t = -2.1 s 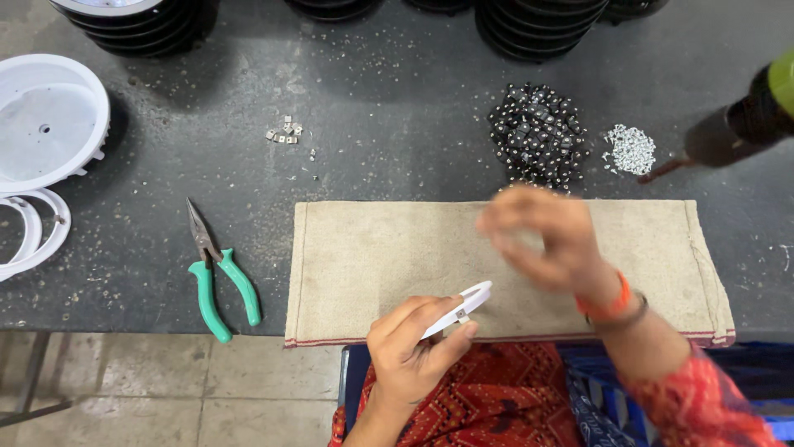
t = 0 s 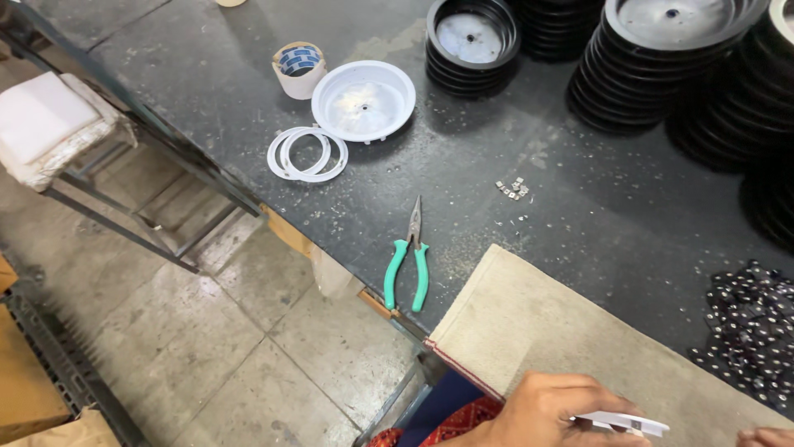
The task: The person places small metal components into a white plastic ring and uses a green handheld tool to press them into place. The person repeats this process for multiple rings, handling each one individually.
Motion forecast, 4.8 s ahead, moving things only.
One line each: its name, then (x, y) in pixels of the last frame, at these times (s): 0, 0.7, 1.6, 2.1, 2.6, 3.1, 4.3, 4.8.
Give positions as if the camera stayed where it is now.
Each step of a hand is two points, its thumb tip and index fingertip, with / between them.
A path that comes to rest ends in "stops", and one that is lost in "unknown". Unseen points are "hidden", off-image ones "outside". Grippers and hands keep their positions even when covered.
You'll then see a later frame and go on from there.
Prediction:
small square metal clip: (633, 427) (634, 423) (616, 418) stops
left hand: (621, 443)/(618, 419) outside/(623, 423) (621, 432)/(620, 402) stops

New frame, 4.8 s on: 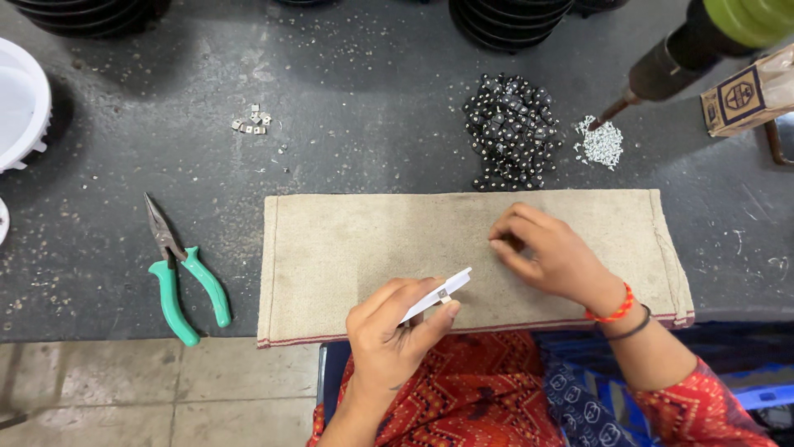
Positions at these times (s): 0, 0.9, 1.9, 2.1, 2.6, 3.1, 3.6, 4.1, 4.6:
green electric screwdriver: (701, 37) (701, 37) (701, 37) (701, 37) (701, 37) (701, 37) (710, 169) (676, 200) (668, 203)
right hand: (493, 250)/(493, 240) (466, 291)/(447, 282) (464, 295)/(453, 284) (461, 297)/(450, 286) (458, 300)/(447, 289) (521, 301)/(524, 287) (790, 104)/(788, 88) (603, 217)/(633, 169) (589, 225)/(617, 181)

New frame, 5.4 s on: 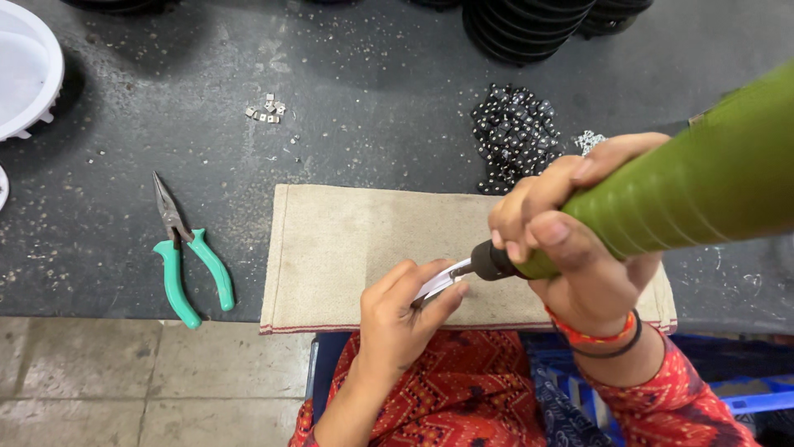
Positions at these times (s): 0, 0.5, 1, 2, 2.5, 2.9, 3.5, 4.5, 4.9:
white plastic ring: (440, 282) (442, 286) (443, 301) (450, 265) (448, 262) (448, 260) (449, 261) (448, 260) (417, 268)
green electric screwdriver: (658, 192) (660, 115) (741, 207) (749, 118) (695, 174) (690, 158) (682, 155) (722, 98) outside
small square metal clip: (454, 276) (455, 279) (420, 297) (452, 264) (454, 261) (453, 258) (458, 255) (450, 255) hidden
left hand: (463, 288)/(450, 264) (461, 295)/(449, 266) (391, 300)/(412, 282) (452, 251)/(441, 248) (453, 248)/(442, 248) (453, 245)/(440, 243) (447, 235)/(434, 234) (440, 237)/(429, 233) (373, 259)/(388, 272)
right hand: (557, 214)/(595, 172) (555, 202)/(579, 155) (503, 300)/(495, 250) (681, 126)/(722, 79) (630, 192)/(634, 170) (599, 179)/(619, 152) (582, 170)/(606, 145) (617, 162)/(620, 120) (479, 289)/(476, 248)

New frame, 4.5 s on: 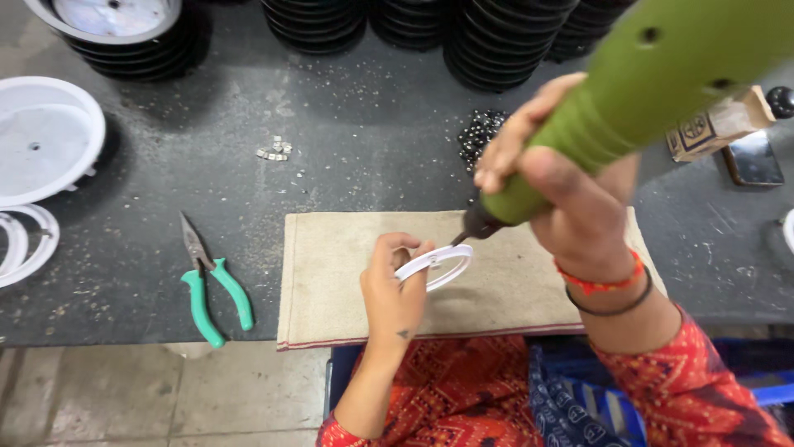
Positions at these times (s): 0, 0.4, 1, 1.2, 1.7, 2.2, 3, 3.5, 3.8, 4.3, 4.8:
white plastic ring: (434, 267) (405, 275) (415, 285) (413, 288) (420, 285) (417, 265) (407, 282) (392, 253) (446, 267) stops
green electric screwdriver: (614, 106) (715, 173) stops
small square metal clip: hidden hidden hidden hidden hidden hidden (454, 263) (469, 271) (475, 269) (461, 257) (454, 263)
left hand: (425, 247)/(415, 244) (364, 269)/(379, 280) (405, 281)/(409, 267) (392, 277)/(396, 273) (401, 281)/(400, 284) (404, 268)/(402, 270) (387, 289)/(395, 287) (385, 275)/(383, 253) (440, 278)/(437, 256) (445, 272)/(446, 261) (448, 274)/(446, 261)
right hand: (533, 162)/(537, 130) (463, 290)/(458, 253) (454, 273)/(444, 260) (426, 191)/(412, 187) (299, 145)/(261, 129) (297, 145)/(289, 138) (466, 263)/(458, 256) (484, 264)/(481, 251) (481, 270)/(483, 262) (463, 267)/(472, 252) (463, 274)/(461, 260)

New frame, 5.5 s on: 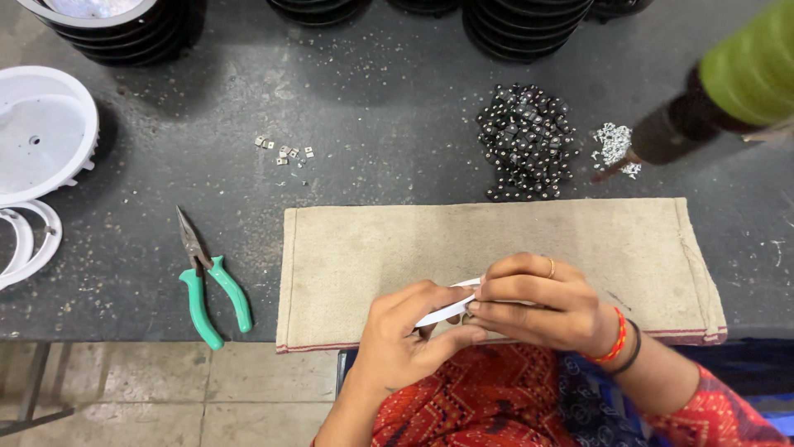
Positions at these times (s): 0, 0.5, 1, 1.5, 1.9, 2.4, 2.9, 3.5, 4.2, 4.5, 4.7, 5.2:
white plastic ring: (447, 307) (440, 309) (456, 294) (462, 269) (466, 254) (474, 249) (476, 248) (438, 293) (455, 298) (451, 292) (442, 290) (434, 287)
small square metal clip: (465, 313) (460, 312) hidden hidden hidden (461, 276) (470, 270) (465, 283) (459, 299) (450, 298) (441, 296) (432, 296)
left hand: (475, 335)/(465, 296) (467, 332)/(461, 300) (464, 316)/(461, 294) (455, 310)/(457, 288) (460, 304)/(457, 280) (463, 297)/(457, 275) (467, 292)/(460, 272) (455, 310)/(443, 280) (472, 313)/(463, 283) (460, 311)/(451, 282) (450, 308)/(440, 278) (441, 309)/(430, 279)
right hand: (477, 323)/(476, 303) (470, 324)/(470, 304) (484, 277)/(480, 271) (505, 252)/(495, 242) (513, 237)/(502, 225) (506, 231)/(500, 214) (498, 212)/(496, 197) (467, 288)/(463, 271) (479, 296)/(477, 279) (484, 230)/(465, 216) (389, 176)/(381, 166) (311, 182)/(312, 176)

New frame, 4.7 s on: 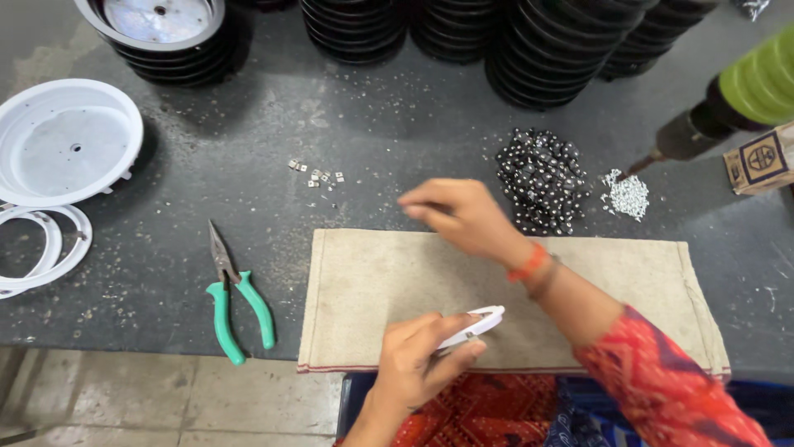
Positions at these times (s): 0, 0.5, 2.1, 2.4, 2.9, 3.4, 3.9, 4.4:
white plastic ring: (470, 328) (461, 325) (453, 325) (451, 325) (459, 321) stops
green electric screwdriver: (742, 93) (742, 93) (742, 93) (742, 93) (742, 93) (788, 243) (700, 242) (691, 242)
small square metal clip: (469, 334) (459, 333) (470, 322) stops
left hand: (477, 346)/(469, 316) (468, 346)/(459, 316) (473, 338)/(466, 310) (473, 337)/(466, 309) (474, 335)/(467, 309) stops
right hand: (418, 214)/(411, 204) (338, 213)/(339, 207) (490, 319)/(479, 317) (483, 324)/(468, 318) (484, 322)/(467, 317) outside (594, 261)/(622, 233) (566, 271)/(595, 250)

